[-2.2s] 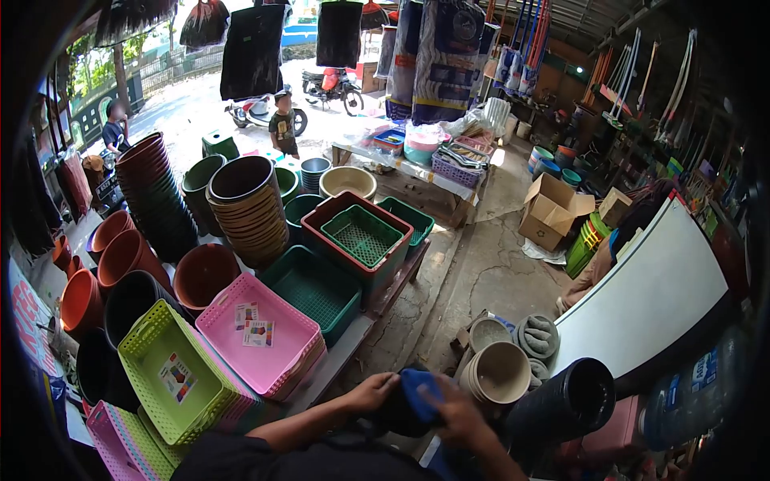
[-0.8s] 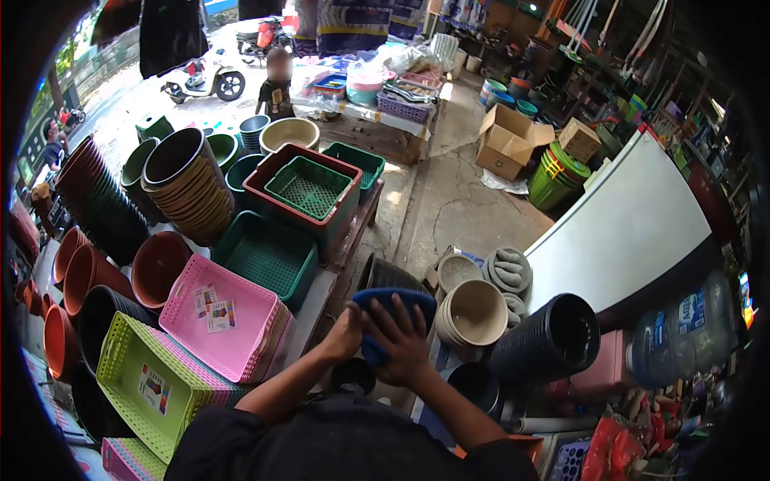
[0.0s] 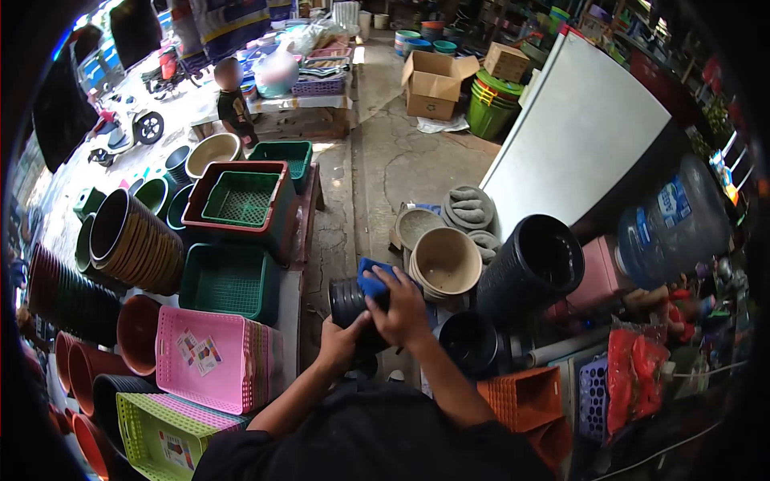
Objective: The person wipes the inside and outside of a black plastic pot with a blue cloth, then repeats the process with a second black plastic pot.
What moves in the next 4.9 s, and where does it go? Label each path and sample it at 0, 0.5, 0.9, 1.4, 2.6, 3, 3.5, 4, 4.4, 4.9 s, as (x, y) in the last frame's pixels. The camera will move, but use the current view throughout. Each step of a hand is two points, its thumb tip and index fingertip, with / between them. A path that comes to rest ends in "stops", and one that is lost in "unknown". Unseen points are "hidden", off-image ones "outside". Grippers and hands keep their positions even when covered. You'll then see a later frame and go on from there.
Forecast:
blue cloth: (374, 281) (438, 302) (472, 365) (512, 398) (382, 381) (376, 364) (376, 365) (375, 364) (377, 349) (374, 340)
black plastic pot: (359, 310) (389, 317) (423, 317) (474, 339) (465, 346) stops
black plastic pot: (354, 363) (354, 363) (354, 363) (354, 363) (354, 363) (353, 360) (354, 365) (355, 365) (353, 349) (331, 334)
left hand: (361, 314)/(363, 307) (371, 315)/(374, 311) (420, 323)/(415, 319) (462, 375)/(458, 366) (337, 383)/(333, 378) (337, 375)/(330, 370) (342, 374)/(331, 370) (339, 372)/(329, 368) (329, 357)/(321, 352) (288, 356)/(304, 333)
right hand: (376, 296)/(386, 272) (437, 318)/(430, 304) (499, 363)/(481, 353) (536, 405)/(528, 394) (383, 377)/(381, 380) (372, 368)/(377, 366) (374, 364)/(379, 362) (374, 362)/(384, 358) (379, 343)/(386, 335) (372, 333)/(374, 322)

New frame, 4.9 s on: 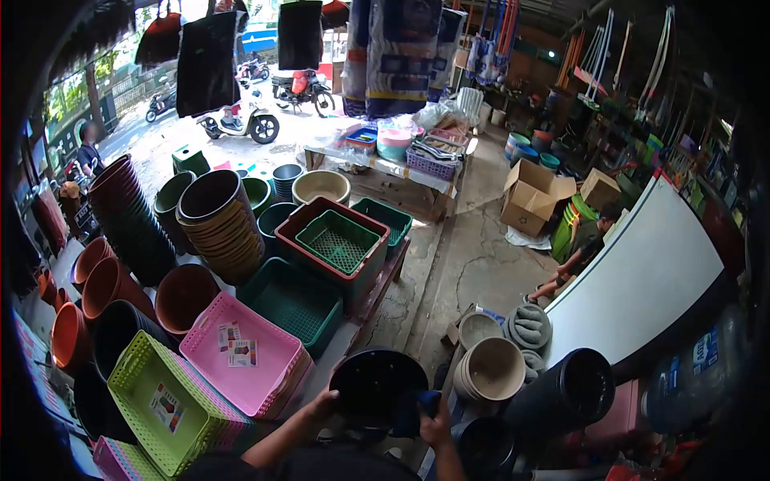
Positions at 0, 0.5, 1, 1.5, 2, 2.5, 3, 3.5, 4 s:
blue cloth: (417, 410) (432, 380) hidden hidden hidden hidden hidden (406, 369) (402, 368)
black plastic pot: (378, 391) (354, 377) (372, 377) (371, 368) (370, 367) (372, 360) (383, 366) (382, 375) (383, 382)
left hand: (333, 393)/(352, 380) (323, 390)/(314, 364) (350, 399)/(330, 358) (346, 394)/(327, 352) (343, 392)/(330, 350) (366, 390)/(333, 349) (380, 400)/(345, 357) (371, 400)/(345, 356) (375, 406)/(350, 368)
right hand: (419, 403)/(425, 396) (438, 381)/(433, 377) (356, 407)/(363, 402) (358, 396)/(356, 386) (360, 393)/(354, 383) (354, 390)/(355, 383) (379, 388)/(371, 389) (399, 391)/(397, 372) (421, 351)/(395, 347)

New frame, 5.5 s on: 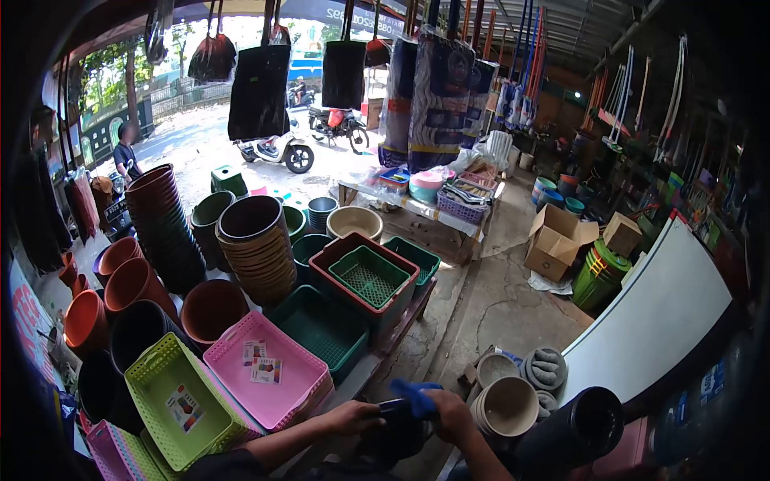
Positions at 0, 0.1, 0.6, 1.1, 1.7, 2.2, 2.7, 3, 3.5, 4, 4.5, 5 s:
blue cloth: (416, 398) (428, 398) (415, 381) (408, 400) (432, 377) (458, 404) outside outside outside outside (392, 472) (389, 463)
black plastic pot: (396, 429) (394, 411) (399, 425) (382, 377) (395, 403) (426, 422) (494, 438) (513, 461) (494, 476) stops
left hand: (382, 429)/(375, 422) (378, 411)/(376, 412) (367, 401)/(380, 411) (338, 366)/(370, 366) (368, 389)/(376, 394) (427, 429)/(426, 426) (484, 466)/(488, 459) outside outside (414, 480)/(423, 476) (353, 458)/(349, 453) (362, 454)/(353, 445)
right hand: (425, 420)/(420, 400) (425, 423)/(423, 398) (419, 407)/(412, 390) (393, 416)/(413, 389) (427, 400)/(426, 390) (453, 416)/(461, 406) outside outside outside outside/(458, 480) (397, 469)/(399, 472) (393, 462)/(399, 461)

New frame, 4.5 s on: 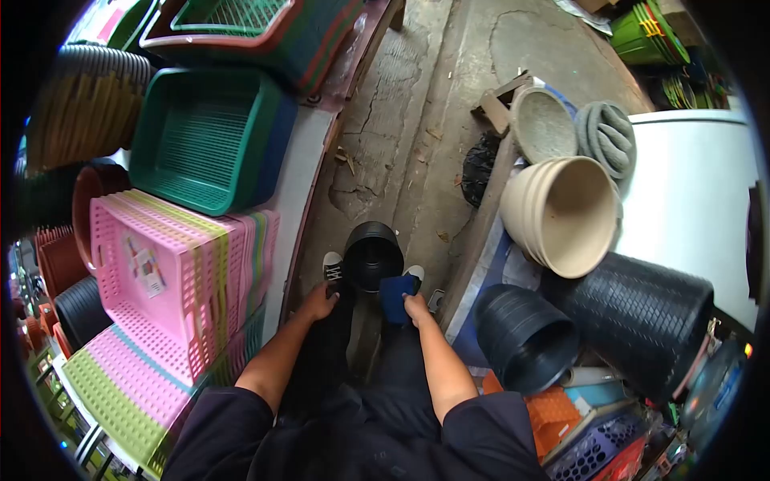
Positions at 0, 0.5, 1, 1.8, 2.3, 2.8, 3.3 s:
blue cloth: (398, 297) (393, 272) (393, 278) (450, 390) (420, 402) (385, 413) (345, 423)
black plastic pot: (373, 257) (370, 262) (371, 268) (371, 367) (395, 409) (367, 409) (384, 408)
left hand: (339, 297)/(333, 285) (353, 272)/(340, 257) (352, 270)/(338, 261) (292, 428)/(311, 308) outside/(276, 361) outside/(252, 356) outside/(272, 369)
right hand: (403, 293)/(407, 292) (398, 269)/(407, 264) (399, 277)/(410, 270) (456, 392)/(479, 363) (364, 406)/(363, 385) (380, 408)/(375, 381) (325, 453)/(319, 407)

